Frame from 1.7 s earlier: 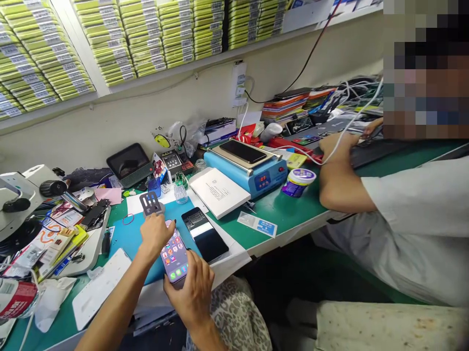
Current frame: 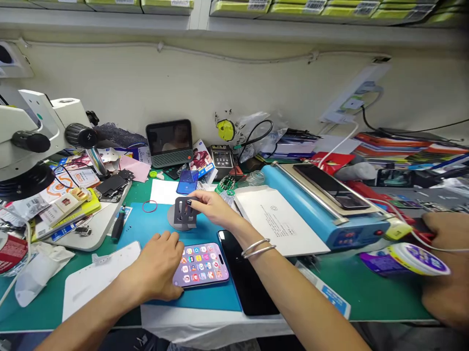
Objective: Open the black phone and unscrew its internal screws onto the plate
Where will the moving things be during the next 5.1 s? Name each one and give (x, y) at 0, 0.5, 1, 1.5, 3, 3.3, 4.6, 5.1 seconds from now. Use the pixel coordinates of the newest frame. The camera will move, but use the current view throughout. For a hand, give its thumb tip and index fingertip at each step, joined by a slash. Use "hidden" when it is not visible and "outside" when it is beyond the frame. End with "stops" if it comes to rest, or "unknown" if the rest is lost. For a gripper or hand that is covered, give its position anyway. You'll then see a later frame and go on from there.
white rectangular screw plate: (99, 281) (99, 281) (99, 281) (99, 281) (93, 288) (101, 281) (116, 275) (112, 274)
left hand: (177, 287)/(177, 260) (173, 282)/(177, 253) (171, 282)/(176, 255) (169, 279)/(176, 249) (84, 304)/(81, 264) (92, 298)/(80, 275) (104, 300)/(89, 270) unknown
right hand: (187, 201)/(185, 206) (225, 293)/(206, 245) (221, 280)/(205, 247) (219, 277)/(202, 239) unknown

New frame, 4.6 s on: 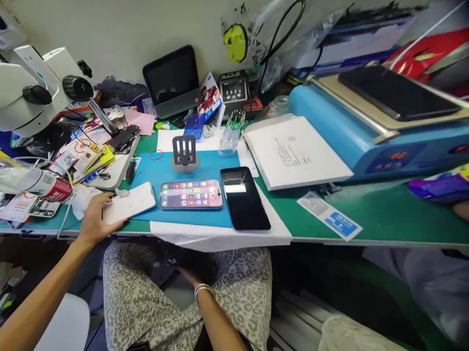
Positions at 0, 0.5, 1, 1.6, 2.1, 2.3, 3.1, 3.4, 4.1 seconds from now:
white rectangular screw plate: (130, 203) (128, 203) (127, 203) (126, 208) (128, 218) (130, 214) (129, 202) stops

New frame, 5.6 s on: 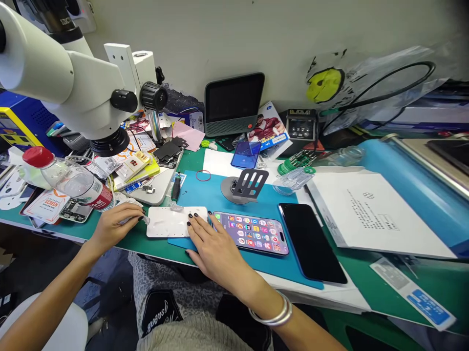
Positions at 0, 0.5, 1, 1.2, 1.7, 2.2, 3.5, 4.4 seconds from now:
black and green screwdriver: (176, 188) (176, 188) (167, 199) (184, 186) (285, 236) (306, 205) hidden (311, 240)
left hand: (140, 215)/(145, 215) (147, 214)/(150, 211) (148, 216)/(150, 212) (148, 224)/(150, 221) (196, 234)/(196, 217) (223, 235)/(233, 211) (229, 236)/(237, 213) (231, 239)/(237, 212)
right hand: (187, 248)/(186, 227) (193, 227)/(189, 217) (174, 192)/(172, 196) (188, 195)/(182, 181) (298, 230)/(297, 224) (285, 210)/(282, 198) (289, 250)/(275, 218) (294, 249)/(278, 219)

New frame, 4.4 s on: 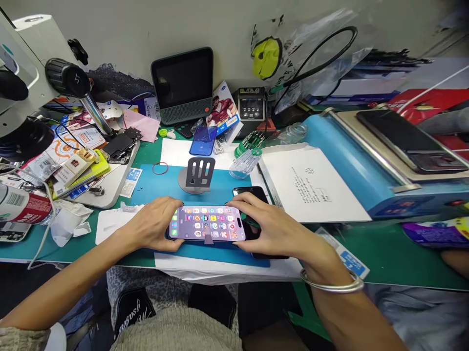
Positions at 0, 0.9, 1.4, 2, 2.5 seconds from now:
smartphone with colorful app screen: (205, 223) (204, 214) (200, 215) stops
black and green screwdriver: (250, 228) (268, 199) (280, 180) (153, 224) (108, 234)
left hand: (180, 237)/(185, 209) (180, 188)/(177, 183) (158, 185)/(157, 171) (109, 250)/(100, 234) (111, 251)/(100, 238)
right hand: (238, 238)/(225, 210) (237, 192)/(226, 187) (259, 180)/(252, 178) (160, 227)/(170, 216) (127, 235)/(118, 229)

